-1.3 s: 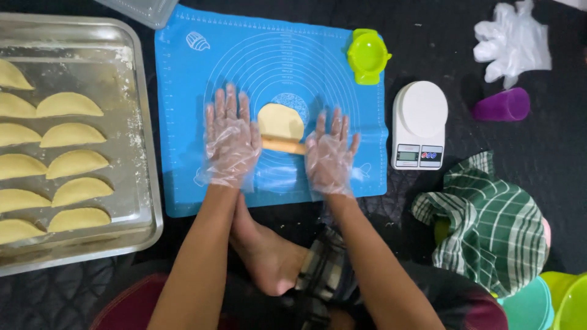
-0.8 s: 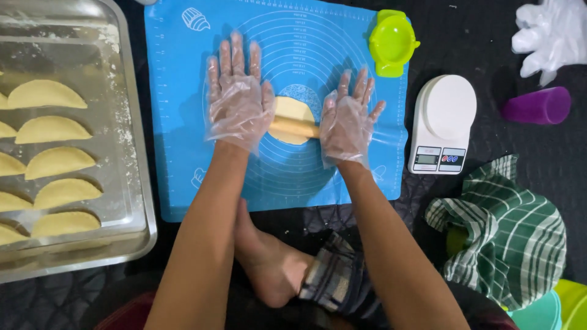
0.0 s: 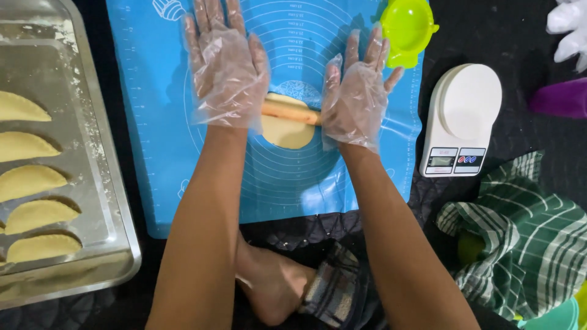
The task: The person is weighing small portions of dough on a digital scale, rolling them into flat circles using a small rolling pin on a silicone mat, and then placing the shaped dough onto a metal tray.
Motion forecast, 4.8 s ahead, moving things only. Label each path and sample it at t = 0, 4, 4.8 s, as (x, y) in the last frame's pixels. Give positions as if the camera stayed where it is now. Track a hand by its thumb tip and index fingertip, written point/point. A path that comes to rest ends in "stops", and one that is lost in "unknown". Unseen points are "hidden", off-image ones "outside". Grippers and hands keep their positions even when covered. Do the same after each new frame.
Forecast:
small wooden rolling pin: (291, 112) (294, 98) (295, 98)
left hand: (251, 30)/outside (275, 21)/outside (290, 46)/outside
right hand: (333, 64)/(356, 30) (333, 50)/(346, 19) (336, 46)/(357, 13)

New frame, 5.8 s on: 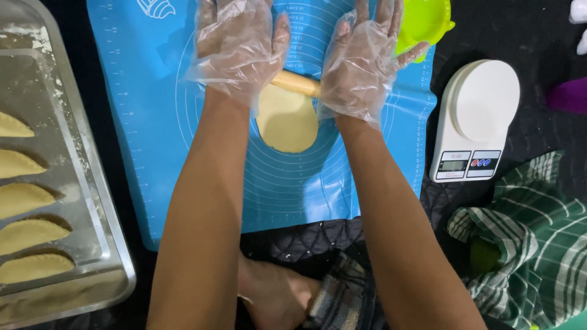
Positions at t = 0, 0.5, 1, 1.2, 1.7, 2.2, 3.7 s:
small wooden rolling pin: (295, 82) (295, 81) (295, 76) (296, 75) (296, 73) (299, 69) (291, 85)
right hand: (346, 20)/outside (348, 18)/outside (352, 13)/outside (352, 15)/outside (352, 17)/outside (361, 27)/outside (323, 24)/outside

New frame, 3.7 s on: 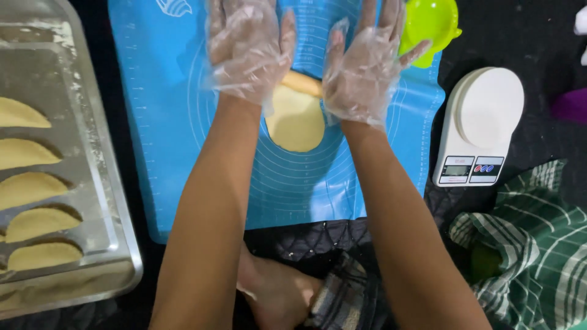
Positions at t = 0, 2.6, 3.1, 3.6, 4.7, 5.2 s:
small wooden rolling pin: (302, 83) (304, 58) (300, 70) (379, 100) (406, 318) outside
right hand: (335, 25)/outside (352, 9)/outside (335, 96)/(333, 84) (397, 157)/(410, 134) (442, 311)/(431, 287) outside

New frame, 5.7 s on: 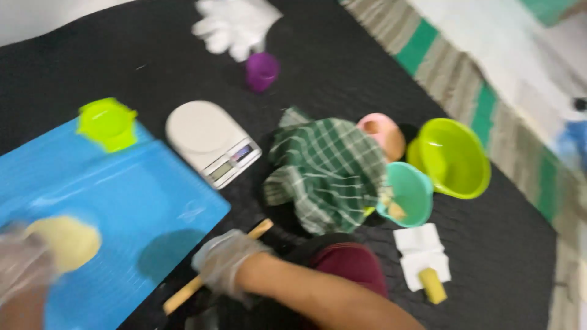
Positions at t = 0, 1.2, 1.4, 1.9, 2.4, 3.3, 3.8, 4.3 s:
small wooden rolling pin: (218, 267) (217, 262) (215, 264) (212, 265) (216, 263) (224, 267) (149, 274) (26, 272)
flat round piece of dough: (62, 243) (72, 244) (81, 250) (73, 247) (76, 243) (75, 244) (71, 250) (71, 250)
left hand: (33, 242)/(31, 247) (60, 244)/(60, 244) (58, 240)/(63, 234) (32, 276)/(14, 267) (105, 265)/(78, 243) (72, 275)/(45, 254) (118, 325)/(108, 305) outside
right hand: (216, 273)/(219, 277) (213, 271)/(216, 270) (211, 271)/(216, 269) (207, 271)/(216, 269) (214, 262)/(219, 264) (218, 266)/(222, 260) (163, 265)/(163, 262) (36, 236)/(46, 210)

